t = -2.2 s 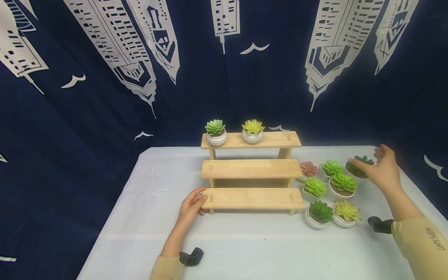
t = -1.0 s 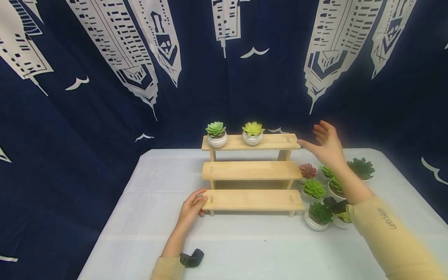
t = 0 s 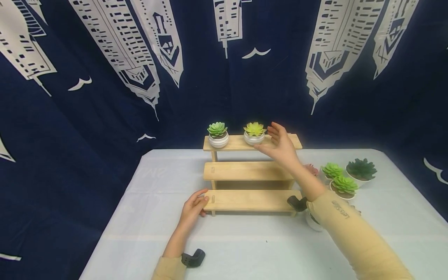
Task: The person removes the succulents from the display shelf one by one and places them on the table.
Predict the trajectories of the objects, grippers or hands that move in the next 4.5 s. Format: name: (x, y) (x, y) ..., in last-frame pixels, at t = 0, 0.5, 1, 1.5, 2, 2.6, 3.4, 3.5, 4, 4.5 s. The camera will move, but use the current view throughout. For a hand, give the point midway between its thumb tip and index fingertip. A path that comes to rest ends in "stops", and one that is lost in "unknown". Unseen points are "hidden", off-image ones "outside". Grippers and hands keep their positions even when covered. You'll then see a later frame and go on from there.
yellow-green succulent in white pot: (254, 134) (254, 134) (254, 133) (262, 133) (282, 132) (320, 137) (359, 154) (363, 157) (375, 173) (378, 185)
right hand: (270, 134) (264, 132) (261, 133) (270, 133) (290, 132) (329, 136) (369, 153) (374, 157) (385, 174) (389, 186)

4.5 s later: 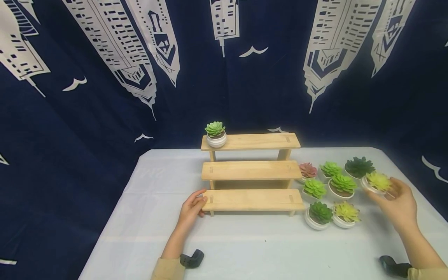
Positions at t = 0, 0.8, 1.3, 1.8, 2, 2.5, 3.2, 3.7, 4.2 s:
yellow-green succulent in white pot: (376, 184) (374, 194) (370, 197) stops
right hand: (387, 184) (385, 192) (380, 194) (379, 192) (379, 190) (385, 176) (355, 149) (323, 139) (300, 134)

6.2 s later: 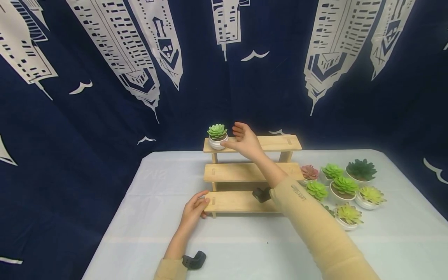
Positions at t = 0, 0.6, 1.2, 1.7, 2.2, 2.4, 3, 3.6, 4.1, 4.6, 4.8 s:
mint-green succulent in white pot: (218, 136) (218, 136) (222, 136) (234, 133) (261, 136) (270, 139) (297, 149) (319, 165) (345, 179) (366, 193) (376, 201)
right hand: (233, 133) (227, 135) (228, 136) (241, 135) (268, 138) (277, 140) (305, 150) (325, 165) (352, 179) (373, 193) (382, 201)

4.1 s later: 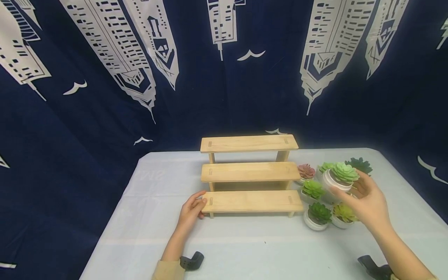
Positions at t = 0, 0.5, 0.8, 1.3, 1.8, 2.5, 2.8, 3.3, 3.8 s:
mint-green succulent in white pot: (341, 177) (362, 191) (372, 199) (382, 210) (382, 215) (382, 221) (380, 221) (378, 219) hidden
right hand: (348, 177) (368, 192) (377, 199) (389, 211) (391, 219) (391, 223) (389, 222) (387, 219) unknown

